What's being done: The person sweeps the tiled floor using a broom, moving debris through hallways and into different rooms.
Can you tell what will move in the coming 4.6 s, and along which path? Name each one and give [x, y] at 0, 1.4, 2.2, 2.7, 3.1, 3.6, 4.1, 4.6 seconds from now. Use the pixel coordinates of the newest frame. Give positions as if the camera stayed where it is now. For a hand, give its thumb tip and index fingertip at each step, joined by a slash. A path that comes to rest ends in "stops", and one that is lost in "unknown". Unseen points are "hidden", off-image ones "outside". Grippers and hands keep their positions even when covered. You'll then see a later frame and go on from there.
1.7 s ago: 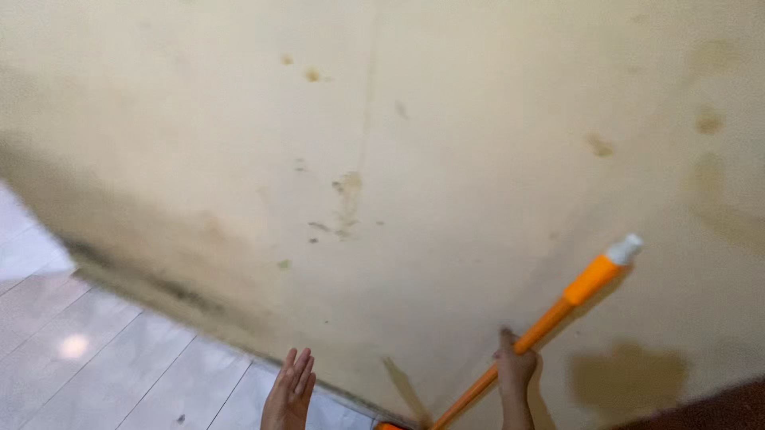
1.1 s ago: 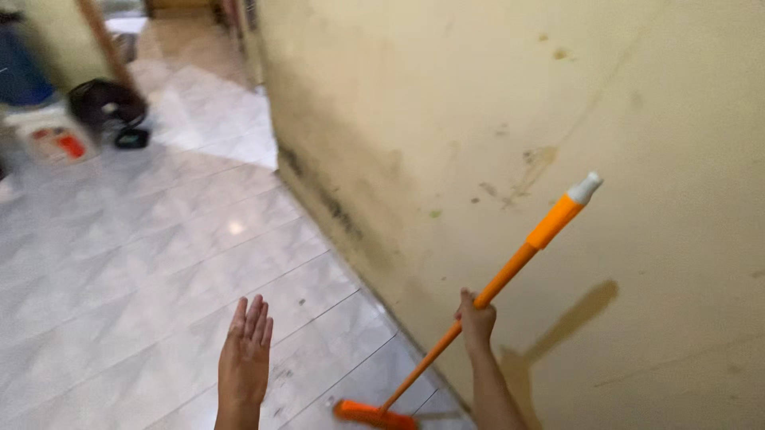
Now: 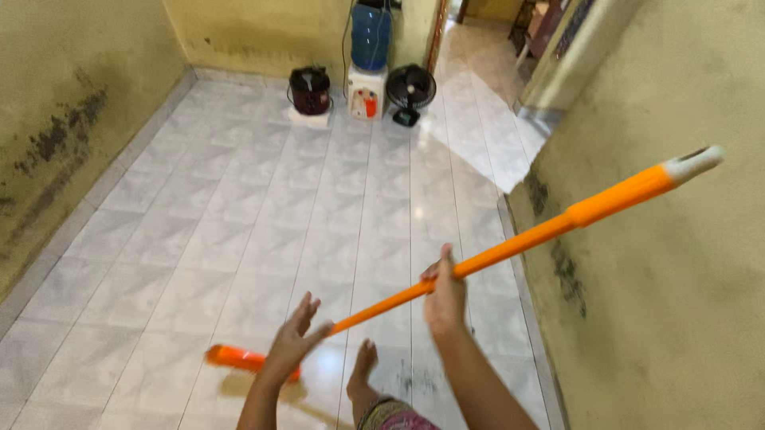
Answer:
orange broom: [412, 293] [442, 73] [516, 7] outside outside outside outside outside
left hand: [330, 324]/[306, 291] [429, 94]/[432, 99] [506, 40]/[508, 44] [514, 20]/[516, 22] [524, 3]/[525, 3] outside outside outside
right hand: [449, 249]/[440, 272] [471, 38]/[465, 44] outside outside outside outside outside outside

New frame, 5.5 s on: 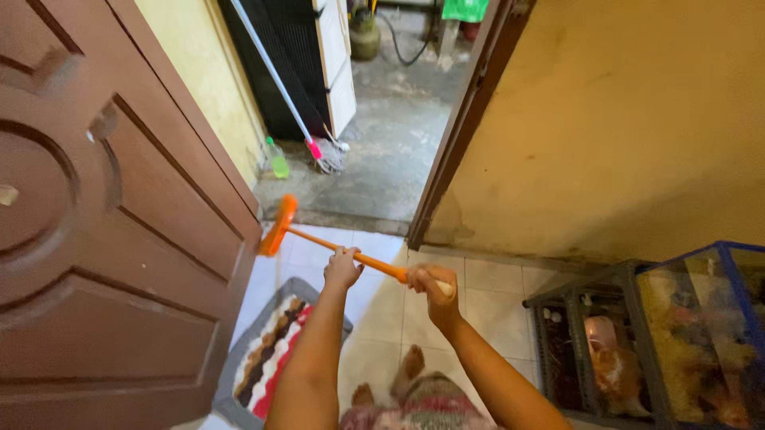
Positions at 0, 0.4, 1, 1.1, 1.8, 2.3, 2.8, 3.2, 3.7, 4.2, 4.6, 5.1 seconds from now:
orange broom: [371, 262] [463, 217] [373, 221] [363, 231] [375, 197] [355, 246] [397, 299] [410, 377] [433, 421] [432, 421] outside outside
left hand: [361, 264]/[357, 252] [454, 232]/[448, 233] [361, 238]/[357, 240] [355, 248]/[354, 251] [381, 210]/[377, 215] [367, 262]/[366, 262] [398, 304]/[403, 303] [417, 368]/[422, 368] [429, 395]/[436, 398] [426, 399]/[431, 403] outside [478, 413]/[482, 415]
right hand: [436, 269]/[429, 280] [556, 159]/[565, 188] [450, 160]/[451, 182] [423, 176]/[430, 198] [436, 151]/[435, 173] [392, 227]/[389, 250] [452, 356]/[441, 355] outside outside outside outside outside

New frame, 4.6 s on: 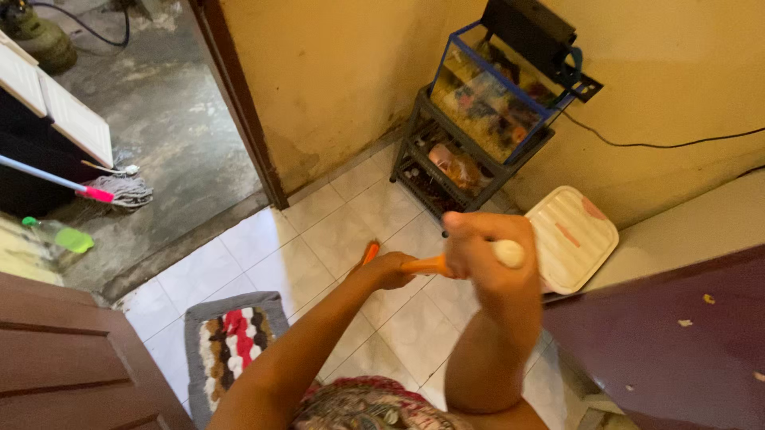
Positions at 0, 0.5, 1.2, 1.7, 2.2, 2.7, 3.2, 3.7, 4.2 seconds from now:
orange broom: [421, 266] [427, 237] [461, 298] [356, 206] [367, 215] [405, 187] [457, 193] [442, 214] [462, 182]
left hand: [413, 272]/[418, 274] [403, 246]/[406, 246] [438, 312]/[446, 322] [352, 234]/[361, 244] [373, 255]/[377, 266] [395, 217]/[403, 229] [437, 223]/[440, 226] [431, 241]/[432, 244] [448, 234]/[440, 241]
right hand: [461, 224]/[460, 253] [584, 203]/[554, 245] [699, 336]/[659, 357] [413, 199]/[393, 213] [413, 178]/[392, 207] [463, 155]/[441, 171] [608, 204]/[560, 231] [493, 223]/[470, 224] [532, 99]/[501, 107]

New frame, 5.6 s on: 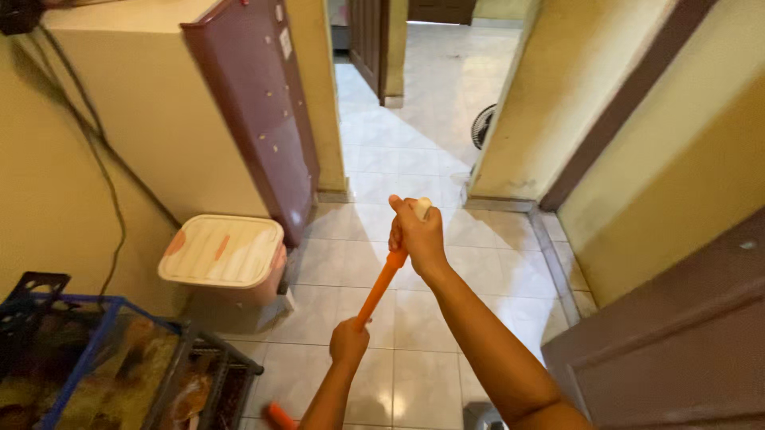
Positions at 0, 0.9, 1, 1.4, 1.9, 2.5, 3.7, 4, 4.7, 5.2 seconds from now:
orange broom: [375, 295] [477, 354] [456, 365] [470, 341] [491, 255] [538, 266] [699, 288] [745, 312] [720, 278] [615, 253]
left hand: [361, 326]/[368, 320] [459, 358]/[449, 373] [446, 362]/[440, 374] [452, 341]/[446, 356] [476, 268]/[476, 263] [521, 298]/[506, 303] [646, 313]/[640, 311] [678, 343]/[669, 336] [658, 296]/[643, 298] [580, 265]/[571, 266]
right hand: [393, 197]/[403, 225] [514, 227]/[518, 245] [468, 263]/[478, 279] [496, 247]/[514, 279] [524, 207]/[519, 211] [615, 158]/[612, 185] outside outside outside [704, 224]/[707, 242]

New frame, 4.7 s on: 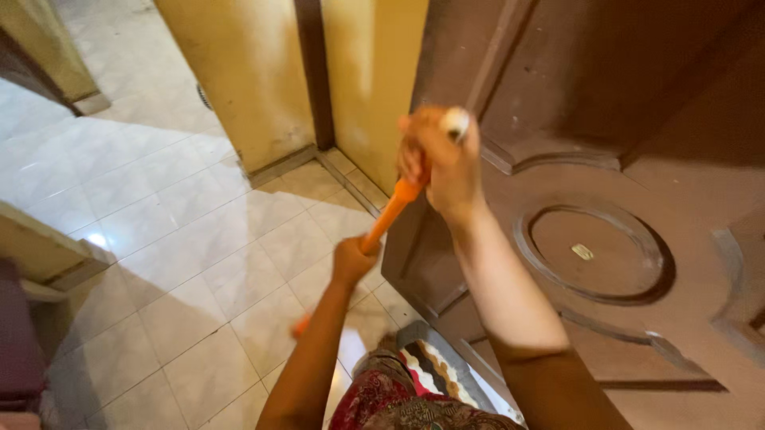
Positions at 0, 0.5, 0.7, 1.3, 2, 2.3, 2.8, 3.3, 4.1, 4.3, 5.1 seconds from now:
orange broom: [380, 227] [315, 233] [312, 221] [182, 277] [102, 318] [91, 352] [12, 348] outside outside outside outside
left hand: [377, 242]/[371, 248] [322, 237]/[317, 241] [317, 233]/[310, 236] [212, 302]/[221, 292] [164, 342]/[179, 329] [157, 358]/[154, 344] [103, 326]/[111, 315] [32, 416]/[36, 405] outside outside outside
right hand: [409, 135]/[411, 150] [321, 201]/[332, 219] [335, 146]/[336, 164] [98, 186]/[125, 200] outside outside outside outside outside outside unknown

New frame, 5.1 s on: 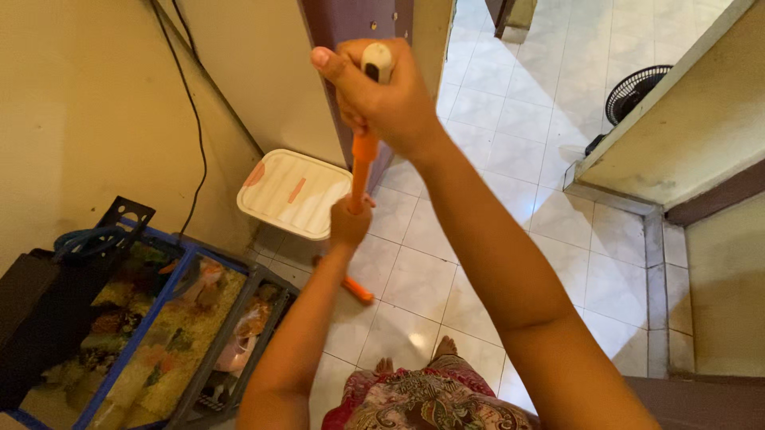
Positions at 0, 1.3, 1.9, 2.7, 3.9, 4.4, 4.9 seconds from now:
orange broom: [359, 185] [364, 218] [433, 190] [547, 143] [500, 102] [504, 74] [532, 57]
left hand: [366, 201]/[371, 204] [388, 236]/[402, 234] [424, 227]/[431, 223] [509, 176]/[516, 177] [469, 157]/[479, 160] [502, 105]/[512, 102] [501, 114]/[502, 120]
right hand: [319, 58]/[359, 108] [284, 148]/[327, 172] [461, 17]/[466, 71] outside/[652, 24] outside outside/[529, 3] outside

